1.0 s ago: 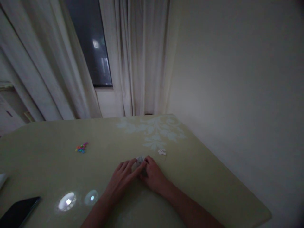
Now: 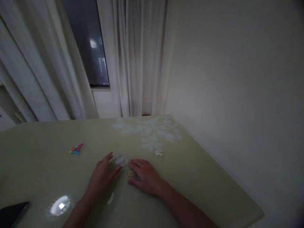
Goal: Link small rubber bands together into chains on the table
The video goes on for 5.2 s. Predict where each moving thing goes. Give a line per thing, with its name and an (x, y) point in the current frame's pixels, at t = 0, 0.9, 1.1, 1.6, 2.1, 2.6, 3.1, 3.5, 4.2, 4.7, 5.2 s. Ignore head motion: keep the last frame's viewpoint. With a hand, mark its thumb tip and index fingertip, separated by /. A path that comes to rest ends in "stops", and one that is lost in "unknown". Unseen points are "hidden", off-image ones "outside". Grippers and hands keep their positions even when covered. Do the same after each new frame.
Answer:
pile of pastel rubber bands: (132, 174) (131, 179) (138, 176) (137, 175) (138, 175) (137, 177) (138, 176) (139, 175) (137, 178) (137, 178) (138, 175)
left hand: (119, 165)/(113, 153) (121, 168)/(121, 158) (121, 166)/(122, 162) (133, 178)/(136, 174) (135, 175)/(138, 176) (131, 175)/(137, 172) (131, 179)/(132, 179) (133, 181)/(134, 180) (133, 175)/(134, 178) (133, 173)/(136, 174) (136, 176)/(139, 172)
right hand: (128, 183)/(128, 165) (133, 179)/(128, 180) (141, 167)/(139, 165) (141, 178)/(138, 172) (139, 175)/(137, 174) (141, 171)/(138, 171) (143, 170)/(140, 168) (143, 168)/(139, 167) (140, 171)/(135, 172) (139, 171)/(138, 171) (139, 175)/(137, 170)

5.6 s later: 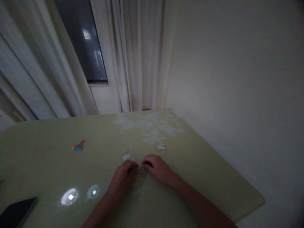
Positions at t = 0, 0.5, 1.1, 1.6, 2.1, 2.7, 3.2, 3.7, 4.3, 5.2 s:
bunch of yellow rubber bands: hidden hidden hidden (139, 164) (137, 165) (135, 164) (135, 168) (135, 166) (140, 174) (131, 161)
left hand: (136, 167)/(138, 169) (133, 167)/(136, 166) (140, 170)/(143, 171) (135, 166)/(140, 166) (134, 167)/(137, 166) (134, 165)/(136, 163) (134, 167)/(134, 168) (134, 166)/(134, 166) (141, 173)/(141, 170) (130, 161)/(132, 159)
right hand: (143, 165)/(140, 166) (148, 163)/(144, 162) (143, 169)/(141, 168) (143, 164)/(143, 163) (139, 167)/(139, 166) (144, 177)/(144, 176) (148, 185)/(147, 182) (149, 185)/(149, 183) (140, 174)/(141, 173) (142, 177)/(143, 174)

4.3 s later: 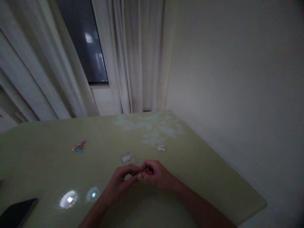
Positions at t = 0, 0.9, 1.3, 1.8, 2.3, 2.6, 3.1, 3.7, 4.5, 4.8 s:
bunch of yellow rubber bands: (140, 176) (131, 163) (130, 162) (131, 162) (131, 163) (132, 164) (133, 166) (136, 169) (142, 160) (129, 154)
left hand: (141, 175)/(142, 172) (130, 163)/(132, 161) (129, 162)/(132, 159) (130, 163)/(131, 161) (130, 163)/(132, 161) (130, 163)/(132, 162) (133, 166)/(134, 165) (136, 170)/(137, 170) (129, 160)/(129, 152) (126, 165)/(123, 150)
right hand: (140, 177)/(141, 175) (142, 180)/(143, 177) (138, 181)/(137, 177) (141, 180)/(142, 177) (136, 182)/(134, 181) (135, 182)/(134, 181) (140, 171)/(139, 172) (137, 171)/(138, 170) (142, 162)/(142, 161) (129, 156)/(130, 154)

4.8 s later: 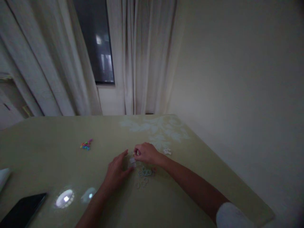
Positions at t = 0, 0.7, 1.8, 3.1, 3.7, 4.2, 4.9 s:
bunch of yellow rubber bands: (134, 155) (132, 165) (132, 165) (132, 165) (132, 165) hidden hidden
bunch of pale pink rubber bands: hidden (145, 177) (143, 171) (144, 175) (131, 160) (133, 162) (136, 165)
left hand: (131, 166)/(128, 151) (131, 168)/(132, 161) (138, 172)/(141, 174) (145, 174)/(147, 174) (131, 161)/(131, 160) (133, 162)/(133, 163) (135, 165)/(136, 164)
right hand: (135, 157)/(135, 155) (144, 178)/(145, 176) (144, 172)/(144, 175) (143, 173)/(144, 174) (141, 181)/(140, 177) (142, 175)/(143, 173) (148, 170)/(148, 171)

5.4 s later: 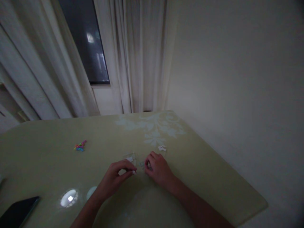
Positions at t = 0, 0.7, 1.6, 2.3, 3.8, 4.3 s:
bunch of pale pink rubber bands: (134, 172) (135, 171) (137, 166) (133, 166) (140, 169) (141, 168)
left hand: (134, 171)/(135, 172) (134, 170)/(137, 167) (136, 167)/(138, 166) (132, 166)/(133, 166) (139, 170)/(141, 166) (140, 168)/(141, 165)
right hand: (146, 166)/(145, 165) (141, 169)/(140, 169) (143, 161)/(144, 163) (152, 168)/(151, 168) (139, 173)/(141, 168) (139, 172)/(141, 168)

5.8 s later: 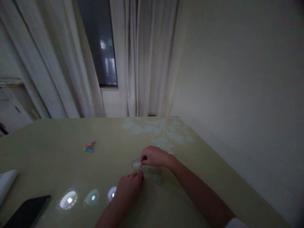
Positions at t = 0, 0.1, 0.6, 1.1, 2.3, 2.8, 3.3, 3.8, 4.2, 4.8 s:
left hand: (139, 177)/(142, 179) (141, 171)/(142, 174) (139, 164)/(137, 169) (130, 159)/(128, 161) (142, 178)/(141, 181) (137, 173)/(138, 177) (138, 180)/(140, 185) (140, 180)/(141, 184) (150, 171)/(149, 176) (153, 173)/(150, 174)
right hand: (142, 165)/(141, 165) (141, 165)/(140, 165) (137, 166)/(135, 163) (140, 166)/(139, 165) (156, 170)/(157, 170) (155, 172)/(155, 172) (154, 173)/(154, 173) (154, 175)/(153, 174) stops

